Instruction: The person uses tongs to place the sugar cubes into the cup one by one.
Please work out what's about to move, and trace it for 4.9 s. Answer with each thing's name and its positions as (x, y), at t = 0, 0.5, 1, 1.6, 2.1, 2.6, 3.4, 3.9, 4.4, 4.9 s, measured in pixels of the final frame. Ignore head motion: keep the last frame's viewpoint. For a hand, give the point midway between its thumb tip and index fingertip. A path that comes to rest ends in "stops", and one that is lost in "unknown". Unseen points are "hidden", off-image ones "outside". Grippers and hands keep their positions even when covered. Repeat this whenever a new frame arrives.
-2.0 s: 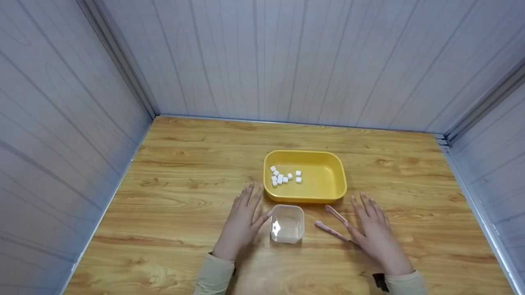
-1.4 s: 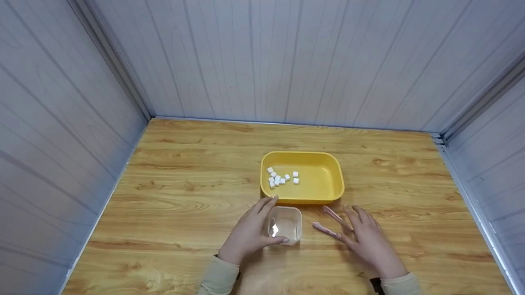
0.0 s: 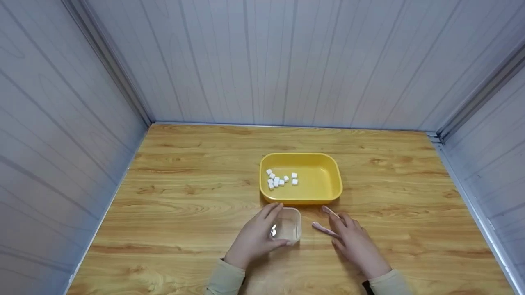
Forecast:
pink-tipped tongs: (337, 233) (337, 233) (338, 232) (339, 230) (340, 229) (346, 232) (351, 226) (348, 216) (338, 202) (331, 191)
right hand: (329, 226) (328, 223) (330, 222) (332, 222) (336, 223) (343, 229) (348, 222) (346, 214) (336, 197) (330, 188)

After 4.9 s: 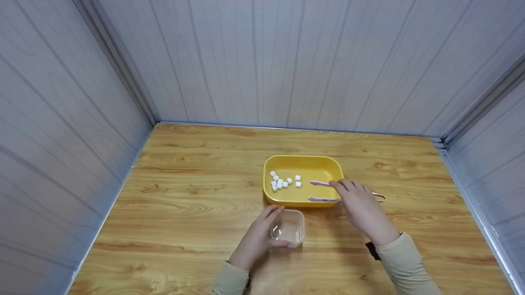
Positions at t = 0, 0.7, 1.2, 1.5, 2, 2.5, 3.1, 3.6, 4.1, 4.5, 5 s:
pink-tipped tongs: (336, 194) (330, 187) (326, 183) (323, 184) (321, 185) stops
right hand: (334, 191) (324, 185) (321, 180) (319, 180) (317, 183) (315, 181) (314, 182) (313, 183) (313, 183) (314, 183) (318, 182)

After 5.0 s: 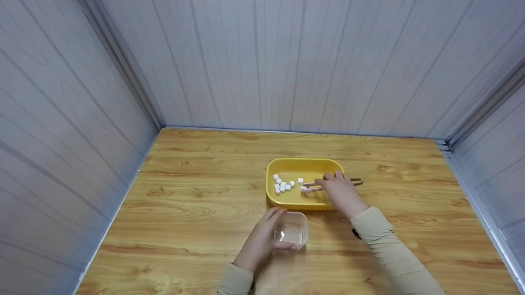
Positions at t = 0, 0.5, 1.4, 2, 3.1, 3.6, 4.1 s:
pink-tipped tongs: (321, 186) (325, 183) (325, 193) (320, 207) (317, 214) stops
white sugar cube: (304, 188) (305, 183) (303, 195) (296, 210) (294, 218) stops
right hand: (321, 185) (322, 182) (323, 192) (315, 205) (312, 213) stops

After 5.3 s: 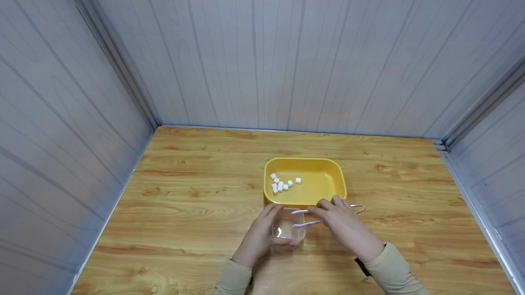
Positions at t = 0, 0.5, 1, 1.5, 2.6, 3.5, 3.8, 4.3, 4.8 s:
pink-tipped tongs: (317, 216) (320, 213) (325, 206) (326, 199) (326, 192) (326, 188) stops
right hand: (313, 215) (314, 211) (323, 203) (323, 195) (321, 189) (321, 186) (321, 185) (318, 184) (316, 183)

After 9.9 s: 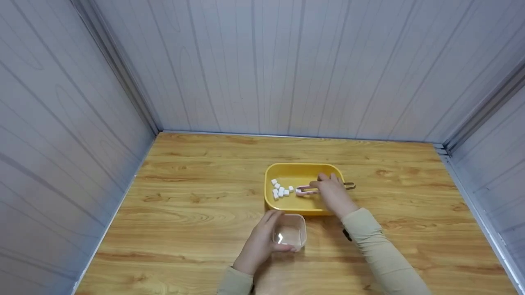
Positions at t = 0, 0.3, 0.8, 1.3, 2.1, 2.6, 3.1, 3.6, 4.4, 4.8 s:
pink-tipped tongs: (317, 189) (317, 190) (319, 187) (319, 185) (320, 187) (320, 192) (317, 199) (317, 206) (313, 217) (314, 219)
white sugar cube: (299, 191) (299, 190) (299, 188) (299, 186) (296, 189) (295, 194) (292, 202) (292, 210) (289, 222) (290, 224)
right hand: (313, 187) (314, 187) (313, 184) (315, 183) (314, 186) (314, 191) (312, 198) (311, 204) (305, 217) (305, 220)

